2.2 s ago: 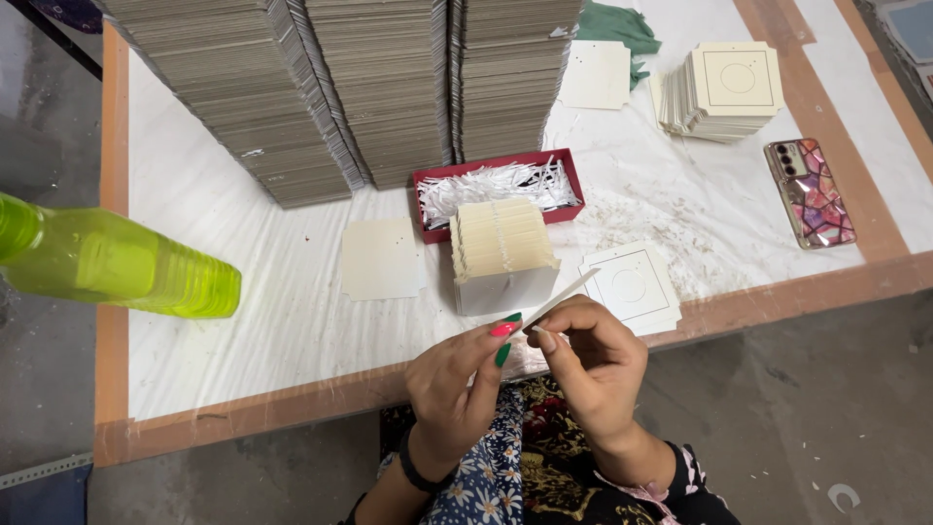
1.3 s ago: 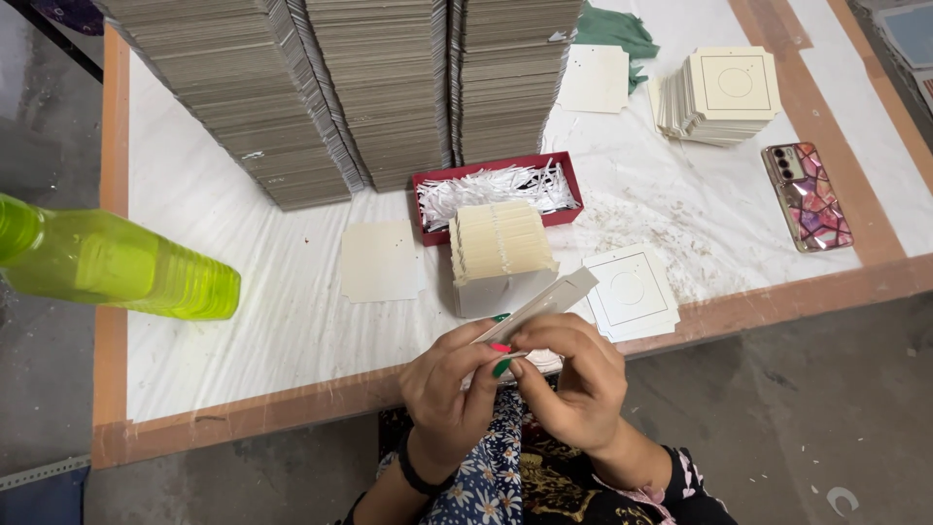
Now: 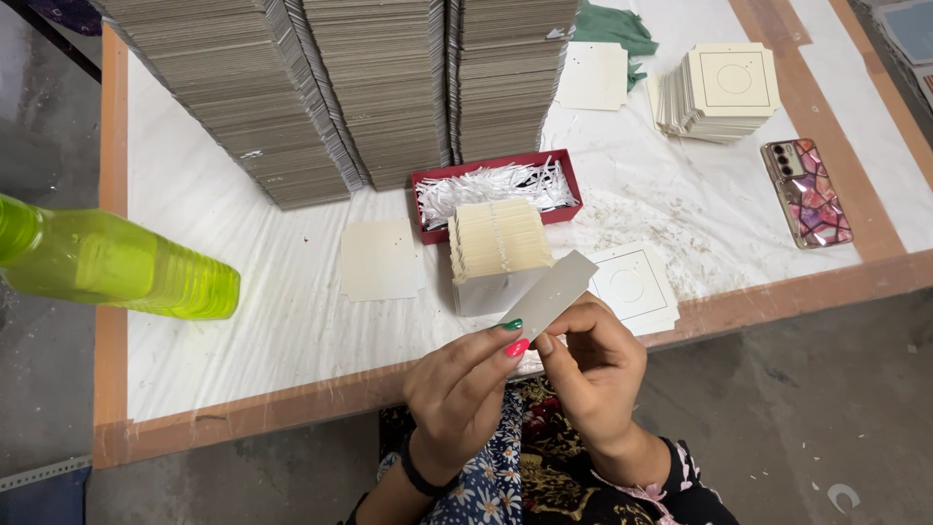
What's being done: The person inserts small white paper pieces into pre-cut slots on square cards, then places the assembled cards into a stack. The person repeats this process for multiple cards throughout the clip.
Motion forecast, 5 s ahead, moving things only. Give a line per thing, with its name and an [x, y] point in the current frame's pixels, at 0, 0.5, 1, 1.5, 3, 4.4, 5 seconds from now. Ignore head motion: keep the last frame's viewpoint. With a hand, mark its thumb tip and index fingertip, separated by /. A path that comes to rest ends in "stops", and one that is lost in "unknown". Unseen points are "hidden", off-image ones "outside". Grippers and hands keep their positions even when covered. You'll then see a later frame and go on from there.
cream square card with notched corners: [534, 311] [523, 278] [495, 264] [482, 274] [494, 293] [457, 310] [476, 337]
small white paper strip: [528, 338] [531, 342] [533, 345] [527, 351] [500, 359] [503, 366] hidden
left hand: [511, 353]/[515, 341] [521, 365]/[533, 353] [513, 363]/[518, 351] [517, 350]/[501, 341] [491, 353]/[484, 347] [491, 362]/[477, 353] [501, 359]/[416, 314]
right hand: [542, 334]/[543, 330] [557, 334]/[541, 314] [552, 352]/[536, 322] [529, 356]/[528, 351] [507, 367]/[509, 358] [505, 369]/[511, 358] [517, 377]/[524, 369]

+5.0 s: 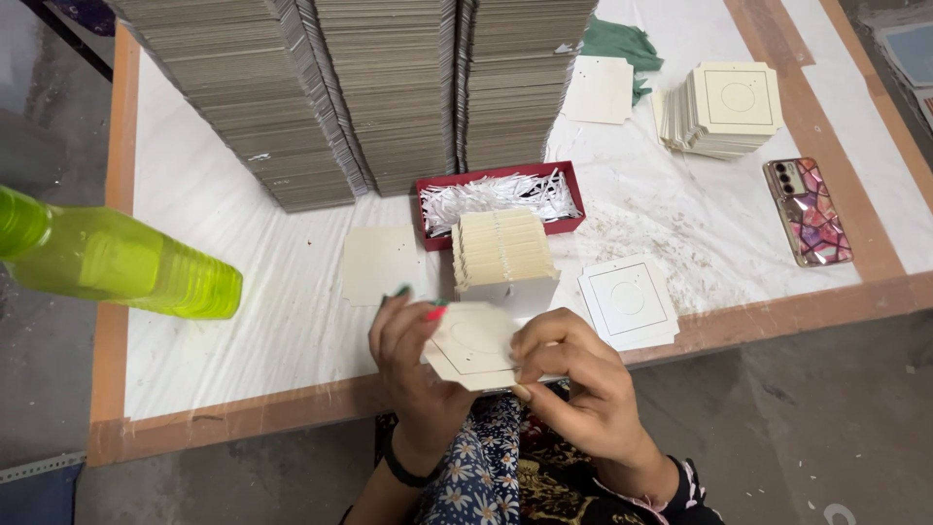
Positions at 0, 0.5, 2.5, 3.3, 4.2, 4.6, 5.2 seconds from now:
cream square card with notched corners: [478, 346] [473, 354] [503, 311] [508, 305] stops
small white paper strip: hidden hidden hidden hidden [536, 181] [517, 294] [513, 348]
left hand: [502, 368]/[421, 321] [494, 361]/[433, 351] outside/[242, 371] [491, 329]/[432, 283] [445, 305]/[410, 273] [495, 318]/[502, 313] [516, 382]/[511, 381]
right hand: [518, 387]/[526, 378] [511, 384]/[520, 380] [520, 306]/[511, 302] [533, 192]/[534, 186] [536, 182]/[536, 177] [526, 269]/[521, 259] [518, 342]/[513, 348]

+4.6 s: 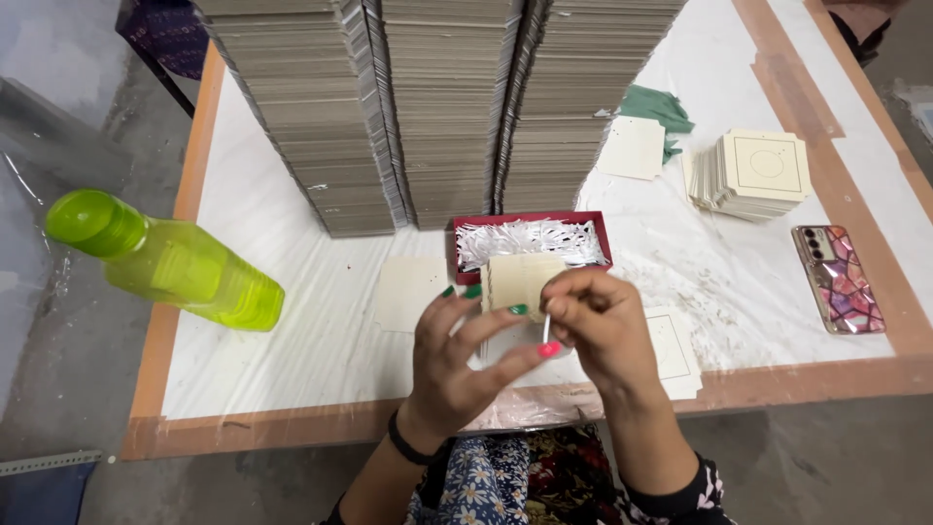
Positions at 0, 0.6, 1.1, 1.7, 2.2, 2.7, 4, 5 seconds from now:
cream square card with notched corners: hidden hidden hidden hidden hidden hidden [569, 366] [553, 382]
small white paper strip: [547, 327] [541, 377] [537, 399] [522, 386] hidden hidden [540, 401] [564, 388]
left hand: [524, 348]/[533, 343] [541, 412]/[537, 410] [531, 406]/[523, 391] [514, 392]/[485, 341] [510, 364]/[476, 343] [449, 378]/[439, 371] [515, 398]/[521, 378] [521, 403]/[514, 385]
right hand: [557, 304]/[553, 294] [545, 373]/[539, 379] [533, 399]/[527, 388] [522, 404]/[519, 383] [594, 359]/[587, 353] [642, 311]/[645, 310] [549, 404]/[551, 395] [574, 394]/[578, 395]

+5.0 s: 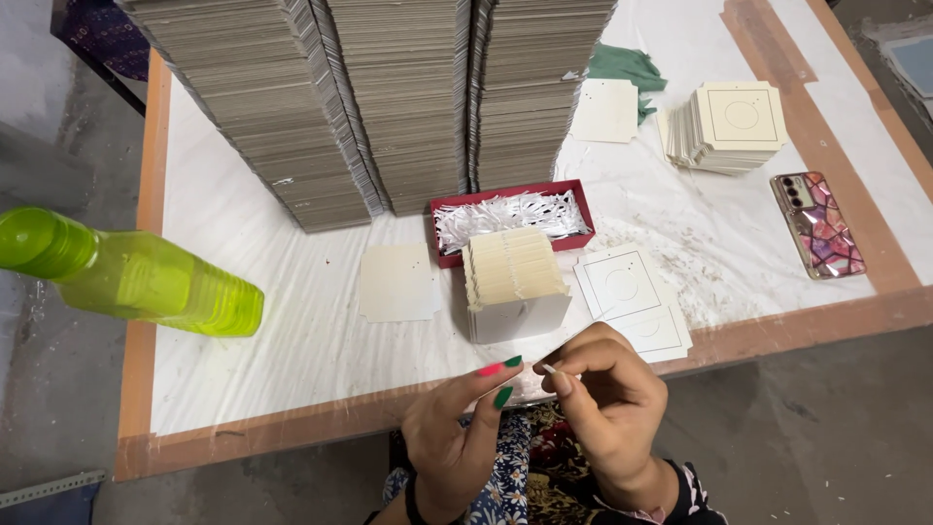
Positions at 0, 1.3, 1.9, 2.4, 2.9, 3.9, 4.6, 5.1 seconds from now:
cream square card with notched corners: [534, 365] [501, 312] [496, 312] [545, 323] [561, 329] [484, 284] [412, 285] [492, 378]
small white paper strip: [547, 369] [543, 385] [530, 395] [527, 393] [565, 387] [459, 416] [454, 393] [533, 379]
left hand: [502, 389]/[494, 372] [532, 434]/[526, 402] [522, 378]/[505, 374] [509, 384]/[506, 381] [536, 422]/[519, 387] [419, 322]/[411, 309] [355, 328]/[348, 318] [436, 357]/[459, 331]
right hand: [556, 374]/[560, 374] [558, 390]/[555, 378] [533, 398]/[539, 384] [541, 396]/[536, 383] [554, 390]/[555, 385] [539, 338]/[535, 321] [458, 398]/[465, 395] [553, 345]/[541, 344]

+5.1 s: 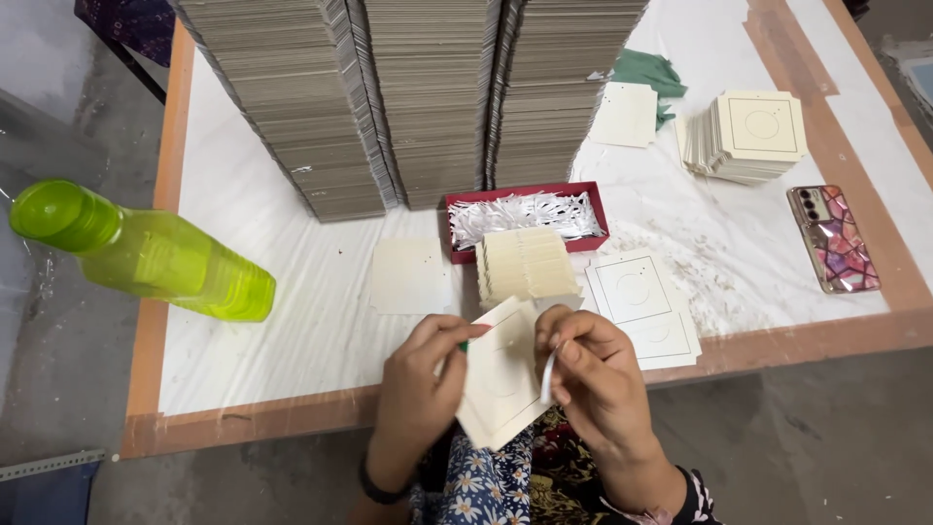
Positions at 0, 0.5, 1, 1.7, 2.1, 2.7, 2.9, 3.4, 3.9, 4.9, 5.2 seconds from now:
cream square card with notched corners: [504, 373] [404, 376] [404, 376] [404, 376] [404, 376] [407, 372] [405, 373] [443, 359] [488, 346] [510, 344] [514, 352]
small white paper strip: [548, 375] [543, 370] [532, 370] [529, 385] [478, 380] [433, 376] [430, 381] [458, 378] [496, 375] [515, 373] [530, 370]
left hand: [448, 350]/[472, 326] [504, 361]/[491, 330] [560, 402]/[541, 393] [523, 392]/[523, 374] [477, 361]/[480, 354] [413, 360]/[385, 330] [401, 352]/[380, 318] [421, 366]/[428, 345] [485, 371]/[478, 359] [501, 373]/[493, 361] [485, 373]/[484, 343]
right hand: [569, 343]/[556, 342] [559, 347]/[553, 330] [556, 368]/[573, 341] [519, 402]/[529, 367] [483, 365]/[480, 360] [443, 381]/[443, 379] [438, 384]/[438, 381] [466, 378]/[465, 371] [495, 381]/[499, 366] [520, 376]/[520, 364] [539, 374]/[543, 369]

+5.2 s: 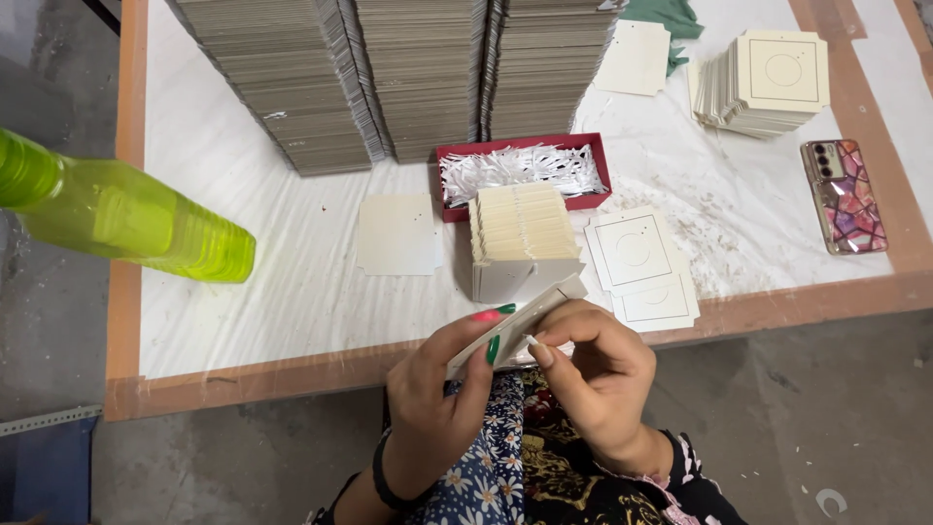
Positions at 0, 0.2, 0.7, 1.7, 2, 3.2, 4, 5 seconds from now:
cream square card with notched corners: [516, 325] [522, 327] [530, 336] [491, 294] [460, 282] [521, 318] [541, 305] [490, 292]
small white paper strip: [532, 343] [531, 354] [532, 356] [527, 348] [525, 345] [517, 350] [526, 372] [525, 361]
left hand: [483, 345]/[482, 314] [494, 352]/[486, 332] [512, 371]/[499, 358] [529, 385]/[521, 378] [510, 371]/[496, 367] [499, 345]/[495, 338] [512, 377]/[519, 353] [503, 355]/[501, 326]
right hand: [541, 346]/[546, 340] [542, 356]/[546, 350] [545, 356]/[549, 353] [554, 350]/[535, 332] [543, 350]/[519, 337] [534, 353]/[531, 344] [540, 374]/[536, 363] [520, 380]/[536, 369]

